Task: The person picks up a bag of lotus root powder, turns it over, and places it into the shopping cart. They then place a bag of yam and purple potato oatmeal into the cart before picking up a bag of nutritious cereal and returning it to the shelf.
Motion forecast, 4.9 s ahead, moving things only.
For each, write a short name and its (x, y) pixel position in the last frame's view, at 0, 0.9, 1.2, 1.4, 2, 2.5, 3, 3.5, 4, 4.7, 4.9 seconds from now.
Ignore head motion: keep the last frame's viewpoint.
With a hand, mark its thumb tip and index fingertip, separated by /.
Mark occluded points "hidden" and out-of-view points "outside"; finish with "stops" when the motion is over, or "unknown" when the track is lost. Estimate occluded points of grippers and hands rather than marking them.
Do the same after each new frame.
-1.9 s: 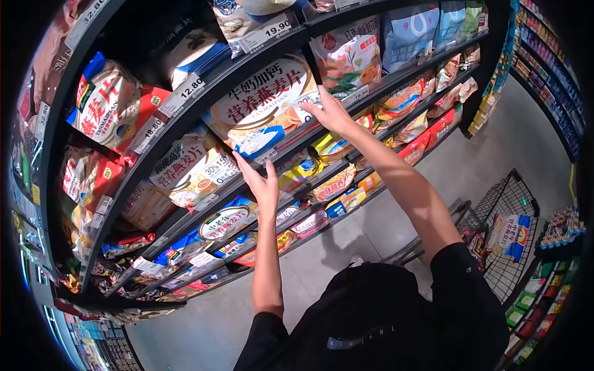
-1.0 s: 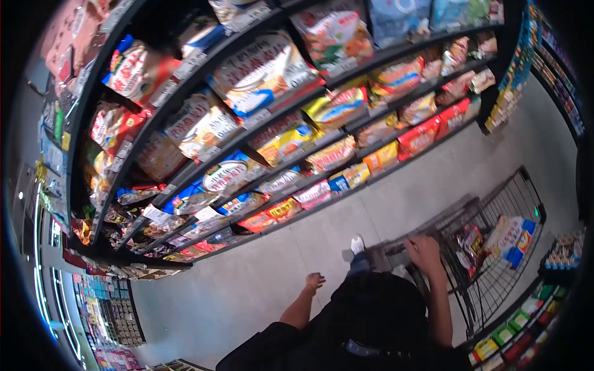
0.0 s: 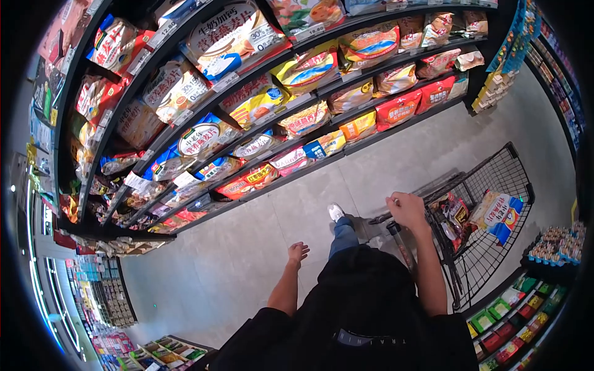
white and pink lotus root powder bag: (308, 13) (308, 13) (308, 13) (308, 13) (308, 13) (309, 0) (321, 1) (331, 11) outside (418, 120) (452, 153)
black wire shopping cart: (473, 223) (473, 199) (492, 157) stops
left hand: (302, 245)/(302, 242) (305, 224)/(307, 223) (311, 181)/(314, 180) (316, 120)/(319, 122) outside outside (287, 8)/(280, 5) (311, 27)/(292, 7) (290, 19)/(274, 2) (389, 117)/(381, 105) (424, 136)/(417, 117)
right hand: (389, 201)/(393, 204) (402, 189)/(406, 194) (394, 168)/(399, 171) (381, 86)/(383, 86) outside outside outside (342, 11)/outside outside (427, 150)/(432, 139) (453, 184)/(458, 171)

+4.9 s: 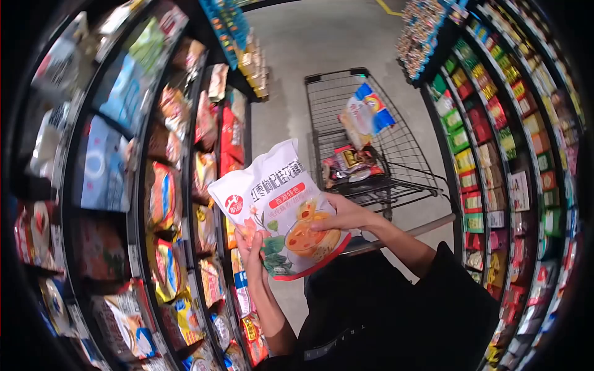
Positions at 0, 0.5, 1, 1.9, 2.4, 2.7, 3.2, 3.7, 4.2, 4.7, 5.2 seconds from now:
white and pink lotus root powder bag: (283, 213) (375, 182) (378, 189) (351, 120) (346, 137) (346, 135) (339, 84) stops
black wire shopping cart: (367, 148) (367, 148) (367, 148) (358, 156) (350, 153) (352, 142) (360, 136) (363, 120) (359, 110) (343, 98) (326, 90)
left hand: (258, 231)/(239, 219) (375, 179)/(361, 165) (376, 195)/(360, 176) (362, 218)/(350, 213) (361, 219)/(348, 211) (359, 220)/(349, 211) (356, 207)/(348, 200) (357, 172)/(349, 164) (357, 169)/(346, 168) (332, 148)/(329, 143) (289, 262)/(289, 261)
right hand: (313, 229)/(303, 205) (413, 193)/(408, 183) (413, 192)/(406, 186) (344, 126)/(357, 131) (347, 154)/(345, 159) (343, 159)/(342, 162) (371, 183)/(367, 177) (379, 200)/(377, 194) (370, 171)/(372, 165) (342, 154)/(336, 139) (307, 146)/(291, 140)

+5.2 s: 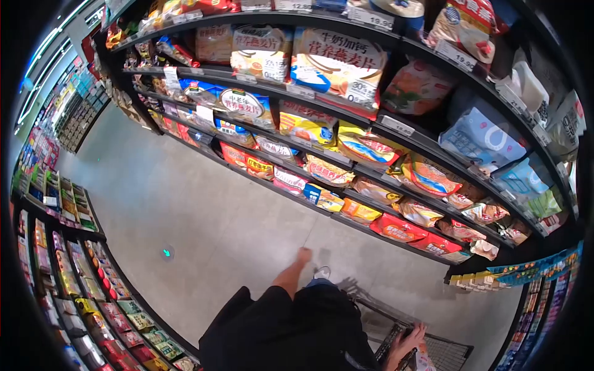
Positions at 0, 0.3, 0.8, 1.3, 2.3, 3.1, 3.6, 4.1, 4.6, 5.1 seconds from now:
blue yam and purple potato oatmeal bag: (483, 141) (483, 141) (483, 141) (483, 141) (488, 141) (483, 138) (482, 133) (472, 130) (477, 171) (480, 159)
black wire shopping cart: (429, 352) (429, 359) (421, 364) stops
left hand: (309, 252)/(309, 251) (300, 268)/(299, 269) (331, 265)/(330, 265) (382, 208)/(382, 207) (481, 115)/(472, 106) (476, 125)/(473, 107) (472, 150)/(470, 125) (453, 148)/(457, 129) (464, 156)/(473, 144) (468, 148)/(476, 129)
right hand: (404, 333)/(417, 324) (410, 328)/(419, 322) (422, 314)/(421, 316) (426, 309)/(425, 310) (448, 280)/(447, 278) (439, 298)/(438, 295) (431, 298)/(432, 296) stops

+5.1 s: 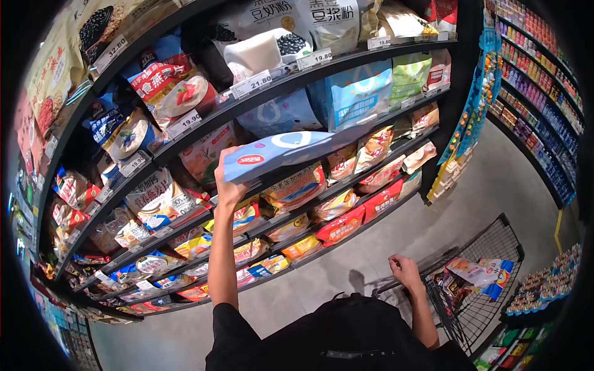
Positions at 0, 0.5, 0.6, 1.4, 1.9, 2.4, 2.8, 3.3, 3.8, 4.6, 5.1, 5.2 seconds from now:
blue yam and purple potato oatmeal bag: (283, 152) (366, 199) (376, 214) (434, 236) (450, 236) (522, 249) (533, 275) (557, 265) (522, 240) (531, 235) stops
black wire shopping cart: (469, 281) (469, 281) (469, 281) (469, 281) (469, 281) (469, 281) (469, 281) (469, 281) (477, 280) (483, 273) (491, 272) (492, 271)
left hand: (253, 168)/(240, 150) (326, 236)/(313, 212) (342, 246)/(332, 227) (372, 278)/(366, 252) (377, 279)/(370, 251) (417, 283)/(420, 256) (460, 277)/(462, 260) (446, 299)/(451, 290) (444, 293)/(448, 284) (453, 287)/(454, 281) (467, 273)/(467, 270) (469, 270)/(469, 267)
right hand: (392, 262)/(392, 260) (415, 247)/(399, 233) (410, 255)/(399, 243) (430, 269)/(427, 256) (435, 273)/(432, 259) (466, 278)/(461, 270) (497, 301)/(499, 293) (529, 298)/(522, 305) (501, 257)/(491, 264) (480, 250)/(476, 249) (473, 264)/(474, 261) (473, 271)/(474, 266)

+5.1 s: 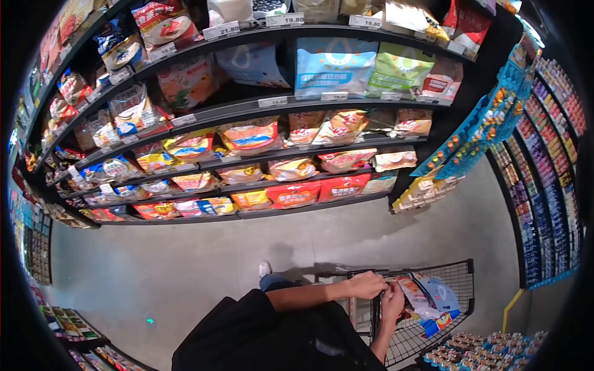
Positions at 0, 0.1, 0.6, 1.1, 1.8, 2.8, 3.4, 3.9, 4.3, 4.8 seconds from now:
black wire shopping cart: (416, 308) (418, 307) (426, 310) (438, 301) (463, 281) (478, 265) (479, 262) (473, 256) (463, 250) (458, 258)
left hand: (378, 292)/(380, 289) (382, 290)/(384, 287) (397, 288)/(398, 285) (423, 274)/(424, 270) (460, 254)/(464, 248) (469, 245)/(470, 239) (466, 242)/(464, 239) (382, 204)/(381, 201) (326, 211)/(325, 210) (292, 241)/(294, 243)
right hand: (390, 287)/(393, 284) (387, 294)/(391, 290) (399, 287)/(403, 287) (427, 272)/(428, 274) (462, 251)/(463, 251) (465, 244)/(466, 242) (463, 247)/(463, 247) (461, 233)/(462, 235) (454, 232)/(458, 238) (446, 236)/(450, 246)

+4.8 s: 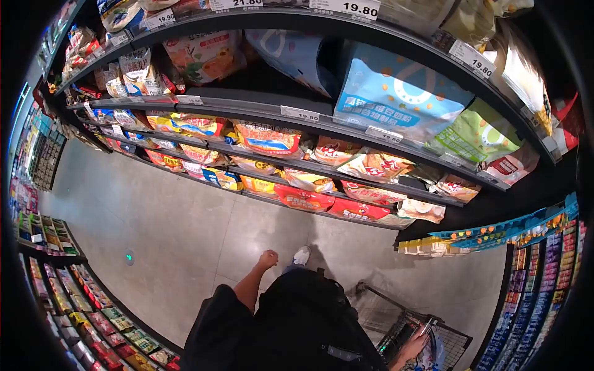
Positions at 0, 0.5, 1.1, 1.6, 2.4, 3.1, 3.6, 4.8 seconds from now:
teal and gold cereal bag: (376, 166) (376, 166) (376, 166) (376, 166) (376, 166) (385, 168) (396, 174) (415, 264)
black wire shopping cart: (422, 345) (438, 349) (454, 350) (454, 353) (459, 342) (451, 332) stops
left hand: (278, 256)/(279, 258) (310, 259)/(311, 259) (320, 266)/(323, 264) (352, 264)/(351, 265) (377, 177)/(363, 156) (390, 159)/(384, 153) (382, 187)/(382, 179) (418, 263)/(416, 254)
right hand: (422, 328)/(421, 336) (424, 314)/(418, 321) (426, 315)/(427, 321) (434, 316)/(430, 326) (452, 303)/(450, 307) (432, 224)/(432, 217) (422, 186)/(428, 177) (422, 299)/(424, 277)

